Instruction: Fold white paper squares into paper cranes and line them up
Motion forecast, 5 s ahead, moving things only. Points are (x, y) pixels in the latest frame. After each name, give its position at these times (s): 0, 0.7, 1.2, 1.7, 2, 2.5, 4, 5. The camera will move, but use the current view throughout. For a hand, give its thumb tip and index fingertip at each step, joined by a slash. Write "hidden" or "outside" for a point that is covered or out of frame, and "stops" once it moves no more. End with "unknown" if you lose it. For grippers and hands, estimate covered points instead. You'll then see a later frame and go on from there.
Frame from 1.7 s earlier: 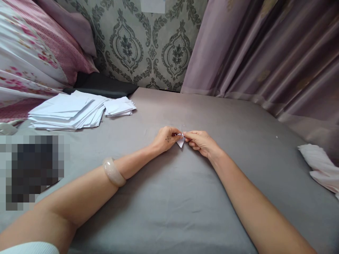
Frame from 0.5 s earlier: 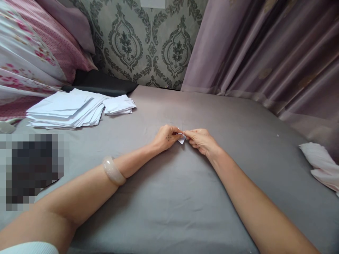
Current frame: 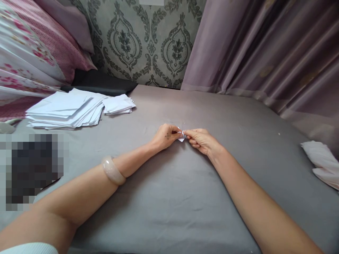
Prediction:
white paper crane: (181, 136) (181, 137) (182, 136) (182, 135) (182, 135) (182, 135) (173, 129) (178, 132)
left hand: (184, 135)/(183, 137) (183, 135)/(184, 137) (183, 134)/(182, 137) (183, 134)/(183, 137) (183, 134)/(184, 136) (183, 134)/(184, 136) (170, 131)/(169, 130) (174, 132)/(174, 133)
right hand: (182, 133)/(188, 136) (184, 134)/(187, 135) (184, 134)/(185, 134) (182, 134)/(190, 137) (184, 134)/(189, 136) (185, 136)/(191, 136) (186, 130)/(185, 132) (181, 129)/(176, 127)

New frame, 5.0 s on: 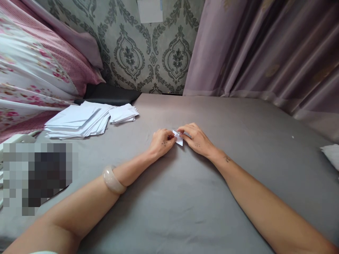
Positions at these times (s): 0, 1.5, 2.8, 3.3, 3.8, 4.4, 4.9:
white paper crane: (179, 138) (176, 129) (187, 123) (239, 111) stops
left hand: (175, 139)/(176, 140) (172, 134)/(176, 131) (165, 133)/(172, 134) (168, 132)/(173, 134) stops
right hand: (182, 135)/(177, 134) (186, 131)/(185, 131) (194, 124)/(192, 125) (240, 114)/(243, 115) (236, 119)/(237, 120) (241, 116)/(241, 116) unknown

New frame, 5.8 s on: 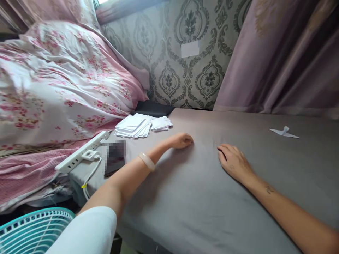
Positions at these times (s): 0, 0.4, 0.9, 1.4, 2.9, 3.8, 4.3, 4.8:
white paper square: hidden (165, 122) (165, 123) (165, 122) (210, 156) (211, 152) (214, 154) (218, 148)
left hand: (188, 141)/(192, 141) (161, 123)/(161, 116) (166, 129)/(163, 122) (165, 125)/(163, 123) (201, 154)/(201, 144) (202, 153)/(199, 156) (204, 157)/(211, 158) (211, 151)/(211, 153)
right hand: (219, 152)/(216, 148) (220, 152)/(217, 148) (221, 152)/(217, 148) (221, 152)/(217, 148) (223, 158)/(217, 153) (222, 156)/(225, 163) (223, 156)/(229, 162) (230, 148)/(231, 152)

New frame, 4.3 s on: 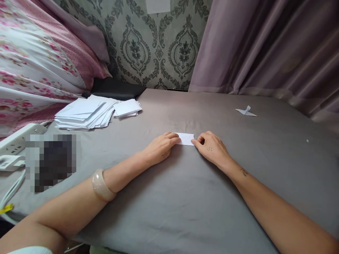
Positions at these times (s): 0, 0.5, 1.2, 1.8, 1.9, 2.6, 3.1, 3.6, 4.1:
white paper square: (184, 139) (189, 133) (184, 140) (182, 139) (182, 139) (183, 140) (180, 139) stops
left hand: (174, 143)/(182, 143) (181, 137)/(182, 139) (176, 143)/(179, 142) (178, 141)/(175, 145) (177, 142)/(175, 146) (181, 146)/(178, 147) (176, 141)/(175, 143) (175, 139)/(171, 142) (173, 144)/(177, 146)
right hand: (194, 140)/(199, 145) (200, 131)/(201, 135) (187, 147)/(183, 146) (185, 140)/(190, 146) (185, 140)/(190, 145) (191, 142)/(181, 139) (186, 145)/(183, 144) (185, 139)/(188, 144) (188, 143)/(179, 142)

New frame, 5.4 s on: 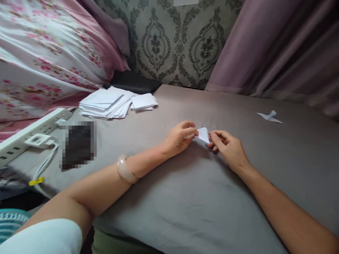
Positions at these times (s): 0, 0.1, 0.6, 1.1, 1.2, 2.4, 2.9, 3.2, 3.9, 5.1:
white paper square: (203, 135) (205, 137) (206, 139) (205, 136) (205, 138) (203, 138) (194, 139) (199, 137) stops
left hand: (193, 135)/(198, 137) (194, 136)/(200, 138) (196, 137)/(201, 139) (201, 137)/(202, 137) (202, 140)/(205, 138) (199, 134)/(196, 130) (185, 131)/(186, 125) (200, 145)/(197, 141) (198, 144)/(194, 147) (194, 139)/(200, 127)
right hand: (210, 134)/(209, 136) (211, 133)/(209, 137) (214, 134)/(210, 139) (205, 140)/(211, 134) (205, 140)/(208, 141) (215, 137)/(217, 131) (212, 149)/(204, 145) (210, 150)/(205, 145) (210, 145)/(208, 148) (211, 148)/(201, 149)

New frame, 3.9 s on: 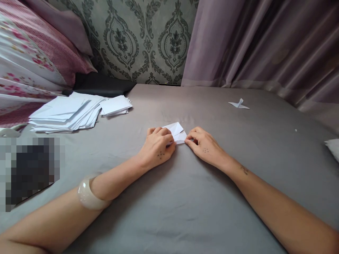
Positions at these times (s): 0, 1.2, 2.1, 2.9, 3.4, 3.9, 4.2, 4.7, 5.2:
left hand: (175, 142)/(172, 145) (170, 137)/(174, 124) (180, 149)/(182, 147) (181, 147)/(174, 151) (179, 146)/(173, 150) (173, 139)/(176, 139) (176, 142)/(175, 145) (175, 138)/(175, 133) (168, 136)/(176, 128)
right hand: (187, 140)/(186, 143) (188, 143)/(179, 146) (202, 146)/(188, 147) (186, 140)/(188, 139) (186, 140)/(186, 139) (192, 136)/(187, 140) (188, 140)/(187, 143) (187, 140)/(186, 140) (190, 143)/(182, 145)

